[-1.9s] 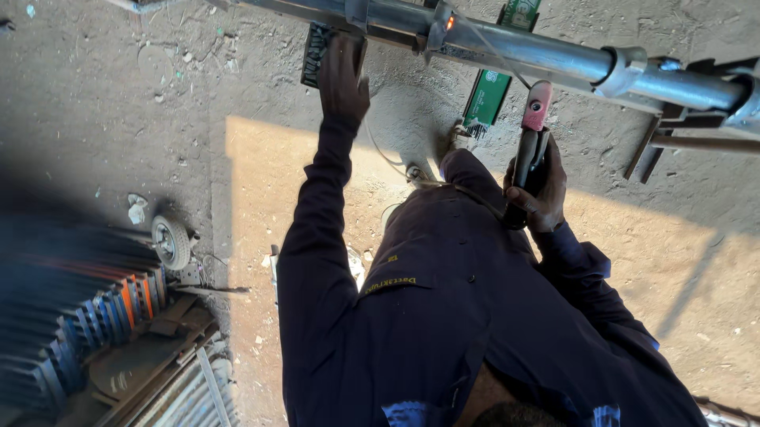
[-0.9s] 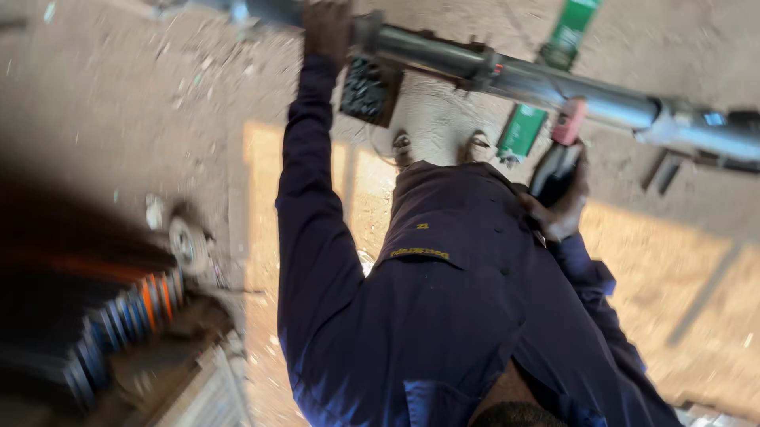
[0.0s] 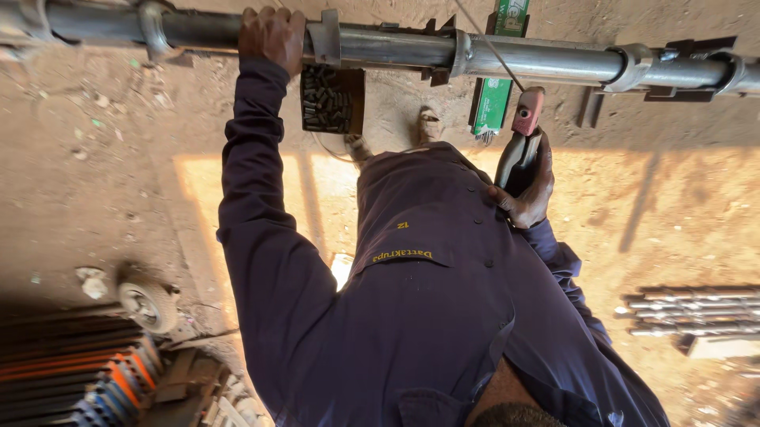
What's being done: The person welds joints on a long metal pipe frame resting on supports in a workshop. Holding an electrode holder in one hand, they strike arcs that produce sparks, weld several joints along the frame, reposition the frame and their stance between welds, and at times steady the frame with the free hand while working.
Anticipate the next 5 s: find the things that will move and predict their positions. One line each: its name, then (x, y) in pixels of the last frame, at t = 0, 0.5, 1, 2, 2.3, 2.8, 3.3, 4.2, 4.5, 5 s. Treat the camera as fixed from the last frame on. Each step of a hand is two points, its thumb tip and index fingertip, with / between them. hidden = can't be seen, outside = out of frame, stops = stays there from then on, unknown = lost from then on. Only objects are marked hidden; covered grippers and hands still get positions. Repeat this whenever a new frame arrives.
electrode holder with red tip: (520, 145) (513, 150) (521, 157) (517, 151) (513, 152) (517, 151) (522, 153) (519, 159) (559, 118) (662, 61)
black welding cable: (427, 149) (427, 150) (424, 154) (434, 155) (435, 157) (445, 158) (456, 159) (454, 150) (466, 168) (489, 134)
small metal pin: hidden hidden hidden hidden hidden (354, 99) (387, 27) (392, 31) (396, 22) (396, 22)
right hand: (487, 191)/(541, 131) (485, 196)/(537, 137) (487, 197)/(535, 142) (487, 197)/(534, 141) (486, 196)/(532, 139) (488, 193)/(537, 137) (494, 195)/(540, 138) (491, 200)/(540, 141) (543, 182)/(561, 96) (682, 118)/(623, 73)

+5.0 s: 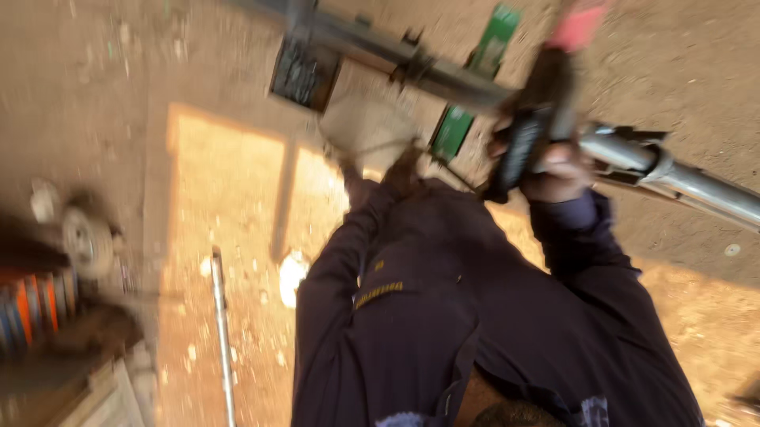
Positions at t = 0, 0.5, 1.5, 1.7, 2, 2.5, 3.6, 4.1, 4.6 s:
electrode holder with red tip: (544, 101) (485, 90) (474, 127) (472, 127) (469, 125) (473, 126) (461, 124) stops
black welding cable: (445, 166) (388, 182) (409, 189) (410, 189) (408, 191) (407, 191) (410, 190) (400, 185) (400, 182)
left hand: (427, 177)/(416, 146) (421, 183)/(422, 166) (367, 190)/(366, 187) (367, 193)/(366, 188) (367, 194)/(364, 190) (368, 195)/(371, 188) (368, 194)/(371, 188) (371, 190)/(362, 190) (370, 191)/(361, 190)
right hand: (549, 153)/(519, 107) (514, 137)/(468, 81) (459, 174)/(495, 100) (458, 173)/(493, 99) (457, 174)/(491, 97) (457, 172)/(498, 98) (452, 172)/(485, 97) (446, 174)/(480, 95) (445, 173)/(479, 94)

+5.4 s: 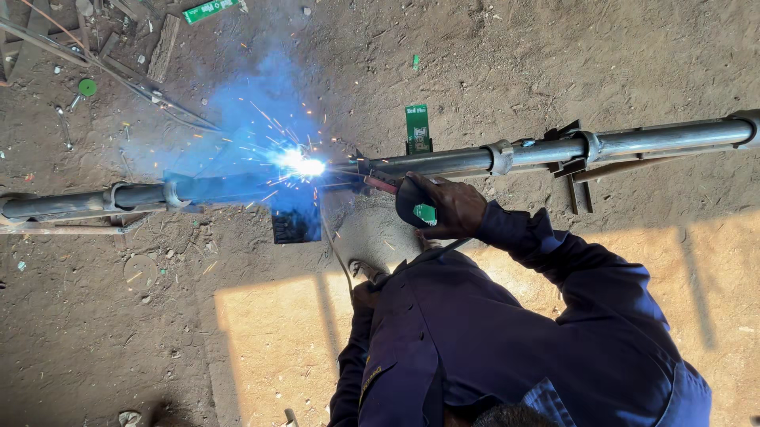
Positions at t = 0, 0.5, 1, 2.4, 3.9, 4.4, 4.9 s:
electrode holder with red tip: (410, 197) (409, 198) (409, 197) (408, 198) (429, 183) (412, 195) (362, 238)
black welding cable: (410, 264) (409, 265) (409, 265) (409, 266) (418, 268) (358, 266) (297, 274)
left hand: (389, 281)/(380, 284) (388, 282)/(378, 288) (387, 283)/(377, 287) (388, 281)/(378, 286) (391, 286)/(379, 285) (304, 236)/(285, 226) (277, 196)/(265, 170)
right hand: (423, 235)/(414, 169) (423, 235)/(414, 170) (421, 236)/(413, 170) (421, 236)/(412, 171) (429, 218)/(429, 164) (413, 227)/(408, 185) (345, 271)/(372, 221)

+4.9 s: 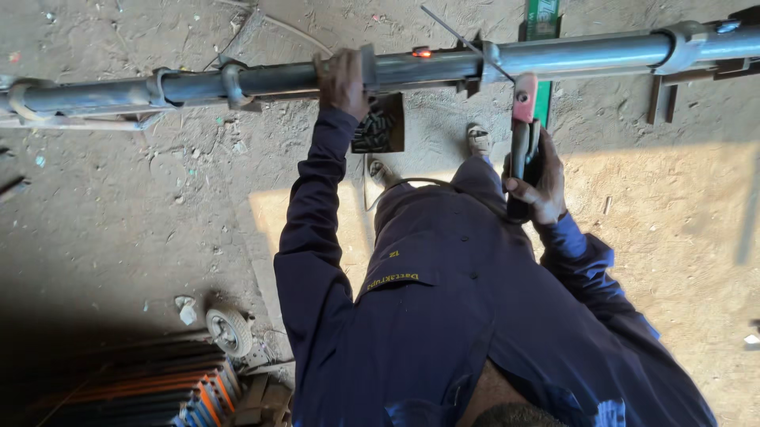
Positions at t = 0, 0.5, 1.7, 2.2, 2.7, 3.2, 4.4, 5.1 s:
electrode holder with red tip: (522, 142) (474, 144) (348, 219) (325, 206) (311, 199) (309, 196) (306, 194) (304, 192)
long steel pipe with collars: (484, 63) (511, 61) (355, 82) (309, 76) (292, 74) (293, 70) (295, 70) (306, 72)
black welding cable: (433, 181) (375, 182) (283, 182) (276, 187) (271, 188) stops
sliding steel collar: (368, 69) (419, 64) hidden hidden hidden hidden hidden hidden
left hand: (368, 87)/(358, 51) (403, 85)/(395, 47) (265, 103)/(260, 64) (258, 92)/(258, 54) stops
right hand: (506, 181)/(528, 122) (456, 186)/(481, 124) (326, 249)/(366, 207) (301, 237)/(345, 198) (287, 231)/(331, 190) (285, 228)/(329, 187) (284, 226)/(328, 185) (279, 221)/(321, 180)

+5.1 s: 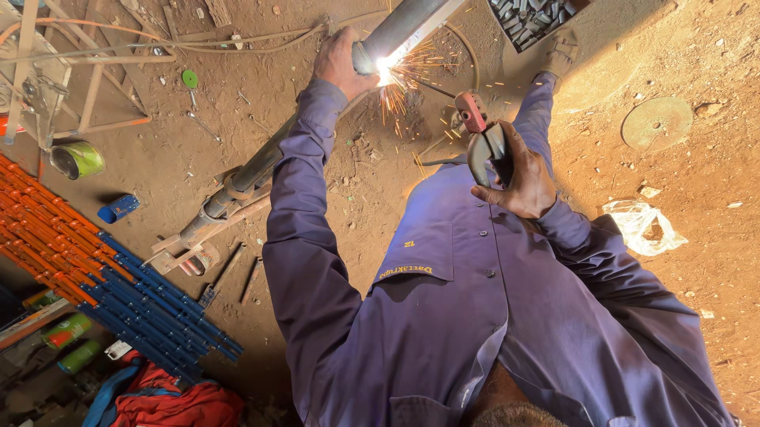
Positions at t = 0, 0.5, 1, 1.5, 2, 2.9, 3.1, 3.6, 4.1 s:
electrode holder with red tip: (486, 145) (485, 145) (487, 145) (528, 147) (539, 144) (469, 38) outside outside outside
long steel pipe with collars: (416, 18) (416, 17) (415, 18) (407, 25) (410, 21) outside stops
black welding cable: (445, 161) (445, 162) (445, 162) (456, 158) (461, 157) (527, 133) (522, 116) (579, 98) (604, 72)
left hand: (375, 74)/(360, 39) (376, 76)/(358, 42) (376, 79)/(360, 40) (380, 74)/(362, 39) (387, 72)/(370, 27) (509, 141)/(506, 131) (479, 144)/(478, 139) (521, 147)/(516, 154) (543, 114)/(535, 138)
right hand: (473, 193)/(500, 119) (474, 193)/(500, 118) (475, 191)/(506, 119) (511, 199)/(548, 126) (522, 195)/(561, 119) (478, 109)/(467, 8) (515, 25)/outside outside outside

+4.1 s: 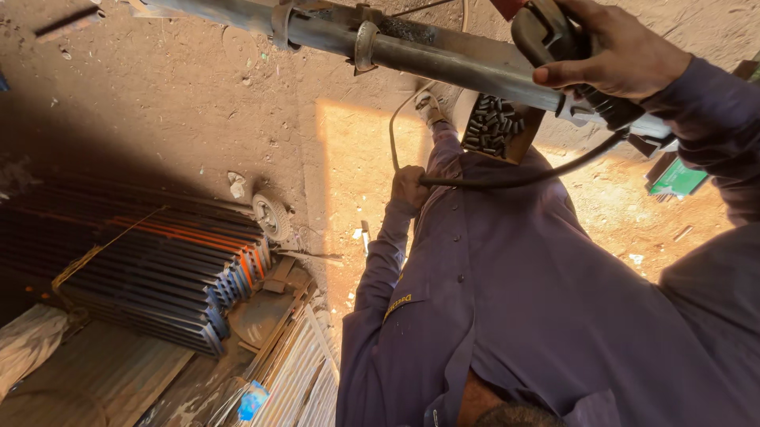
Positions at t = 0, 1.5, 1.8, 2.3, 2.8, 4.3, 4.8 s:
electrode holder with red tip: (556, 47) (535, 43) (535, 45) (532, 41) (525, 69) (421, 164) (422, 163)
black welding cable: (481, 184) (487, 194) (487, 195) (485, 193) (465, 172) (412, 186) (412, 186)
left hand: (436, 174)/(420, 182) (441, 184)/(425, 195) (442, 185)/(426, 196) (441, 183)/(423, 194) (416, 164)/(404, 174) (387, 178)/(376, 180) (388, 179)/(376, 181)
right hand: (539, 81)/outside (523, 77)/(511, 24) (523, 81)/(513, 24) (518, 74)/(507, 22) (503, 128)/(551, 30) (401, 194)/(447, 148) (402, 192)/(448, 146)

